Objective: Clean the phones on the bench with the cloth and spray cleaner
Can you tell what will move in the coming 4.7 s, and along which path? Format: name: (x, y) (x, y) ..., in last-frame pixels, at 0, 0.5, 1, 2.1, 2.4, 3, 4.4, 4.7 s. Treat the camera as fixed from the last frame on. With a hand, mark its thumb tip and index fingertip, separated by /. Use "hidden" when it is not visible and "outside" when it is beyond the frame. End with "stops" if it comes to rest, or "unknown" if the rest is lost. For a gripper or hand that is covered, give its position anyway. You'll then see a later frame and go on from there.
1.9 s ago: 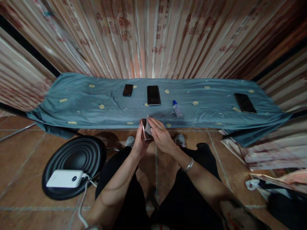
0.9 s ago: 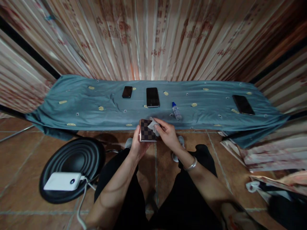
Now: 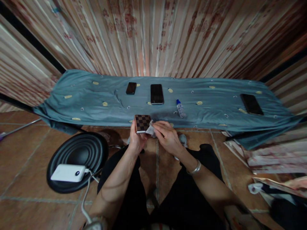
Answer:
flip phone with checkered case: (143, 124) (146, 125) (148, 125) (155, 126) (157, 123) (159, 118) (144, 114) (141, 114)
small gray cleaning cloth: (151, 128) (147, 131) (146, 133) (156, 124) (157, 119) (163, 113) (153, 120) (152, 120)
left hand: (134, 119)/(146, 117) (139, 122)/(148, 122) (141, 123)/(148, 123) (150, 121)/(156, 115) (154, 118)/(157, 113) (152, 111)/(160, 109) (136, 108)/(145, 108) (134, 108)/(142, 107)
right hand: (155, 130)/(149, 125) (152, 135)/(143, 128) (151, 136)/(142, 131) (159, 127)/(152, 117) (161, 121)/(154, 111) (165, 111)/(162, 106) (156, 116)/(152, 113) (152, 118)/(150, 114)

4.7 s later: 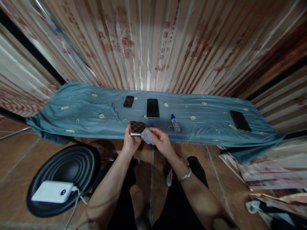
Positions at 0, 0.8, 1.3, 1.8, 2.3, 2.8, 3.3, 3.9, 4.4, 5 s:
flip phone with checkered case: (138, 128) (151, 126) (152, 134) (150, 133) (149, 134) (149, 130) (149, 130) (146, 130) (144, 128) (143, 128)
small gray cleaning cloth: (148, 135) (157, 128) (154, 124) (154, 128) (151, 131) (145, 134) (145, 134) (144, 137) (149, 135) (146, 140)
left hand: (130, 123)/(138, 122) (145, 129)/(146, 126) (153, 134)/(154, 132) (143, 128)/(152, 130) (145, 130)/(152, 129) (144, 129)/(149, 129) (143, 129)/(149, 129) (140, 126)/(148, 129) (137, 124)/(146, 126) (136, 125)/(144, 127)
right hand: (148, 134)/(146, 129) (157, 126)/(157, 121) (157, 128)/(154, 121) (157, 129)/(152, 122) (155, 132)/(148, 125) (152, 136)/(144, 128) (150, 137)/(144, 129) (149, 139)/(141, 132) (153, 136)/(145, 131) (150, 141)/(142, 136)

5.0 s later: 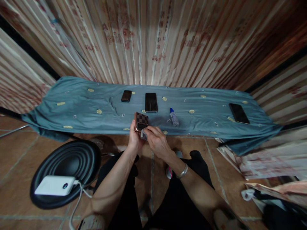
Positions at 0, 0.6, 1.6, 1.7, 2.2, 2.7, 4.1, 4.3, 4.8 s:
flip phone with checkered case: (141, 123) (146, 125) (148, 130) (149, 131) (151, 133) (151, 130) (143, 126) stops
small gray cleaning cloth: (144, 134) (144, 129) (146, 124) (147, 124) (152, 124) (156, 125) (146, 128) (150, 128) (150, 127)
left hand: (134, 120)/(143, 121) (141, 124)/(148, 122) (148, 126)/(152, 124) (147, 125)/(152, 123) (151, 126)/(155, 125) (147, 125)/(154, 124) (140, 122)/(147, 125) (137, 121)/(145, 123) (140, 121)/(144, 124)
right hand: (148, 134)/(140, 130) (148, 132)/(143, 121) (151, 128)/(147, 116) (152, 127)/(148, 116) (154, 126)/(149, 117) (156, 124)/(152, 120) (149, 131)/(142, 126) (152, 130)/(146, 127) (152, 130)/(147, 125)

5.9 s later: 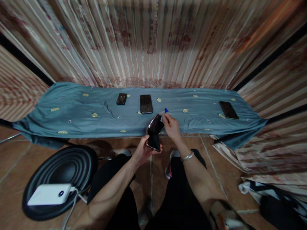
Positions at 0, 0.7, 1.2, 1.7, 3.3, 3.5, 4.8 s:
flip phone with checkered case: (154, 133) (158, 139) (148, 137) (148, 139) hidden hidden (129, 129)
small gray cleaning cloth: (163, 118) (159, 118) (143, 126) (142, 124) (142, 127) (146, 124) (126, 140)
left hand: (150, 134)/(159, 141) (150, 139)/(164, 142) (141, 134)/(154, 135) (142, 134)/(154, 134) unknown
right hand: (163, 117)/(160, 115) (159, 119)/(157, 122) (146, 130)/(140, 123) (145, 128)/(141, 118) (147, 132)/(140, 123) (150, 129)/(144, 118) (131, 149)/(120, 139)

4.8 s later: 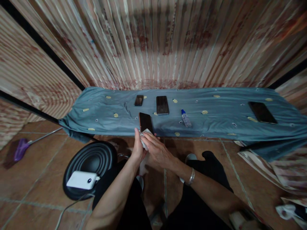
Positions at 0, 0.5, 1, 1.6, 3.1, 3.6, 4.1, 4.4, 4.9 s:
flip phone with checkered case: (147, 128) (146, 124) (156, 129) (161, 136) (160, 135) (159, 134) (159, 133) (158, 133) (157, 131)
small gray cleaning cloth: (145, 138) (150, 136) (154, 131) (160, 121) (160, 119) (152, 126) (157, 119) (160, 120) (158, 123)
left hand: (136, 129)/(153, 133) (134, 125)/(151, 124) (147, 128)/(157, 126) (159, 133)/(163, 131) (156, 131)/(163, 130) unknown
right hand: (149, 147)/(139, 137) (154, 145)/(146, 135) (157, 139)/(151, 128) (162, 127)/(160, 115) (162, 126)/(158, 115) (159, 131)/(151, 123) (163, 126)/(156, 115) (164, 125)/(159, 115) (161, 128)/(156, 118)

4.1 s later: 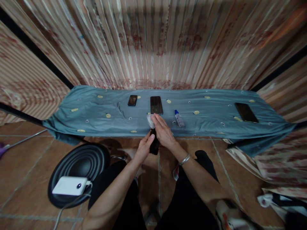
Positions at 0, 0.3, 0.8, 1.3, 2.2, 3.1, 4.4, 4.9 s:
flip phone with checkered case: (152, 134) (152, 133) (151, 132) (147, 128) (139, 125) (150, 129) (159, 140) (158, 140)
small gray cleaning cloth: (151, 120) (154, 121) (152, 124) (144, 135) (145, 137) (155, 129) (162, 122) (155, 128)
right hand: (156, 127)/(150, 116) (158, 126)/(153, 116) (155, 129)/(150, 119) (148, 140)/(140, 130) (150, 144)/(141, 136) (158, 133)/(155, 123) (166, 125)/(159, 117) (159, 132)/(151, 126)

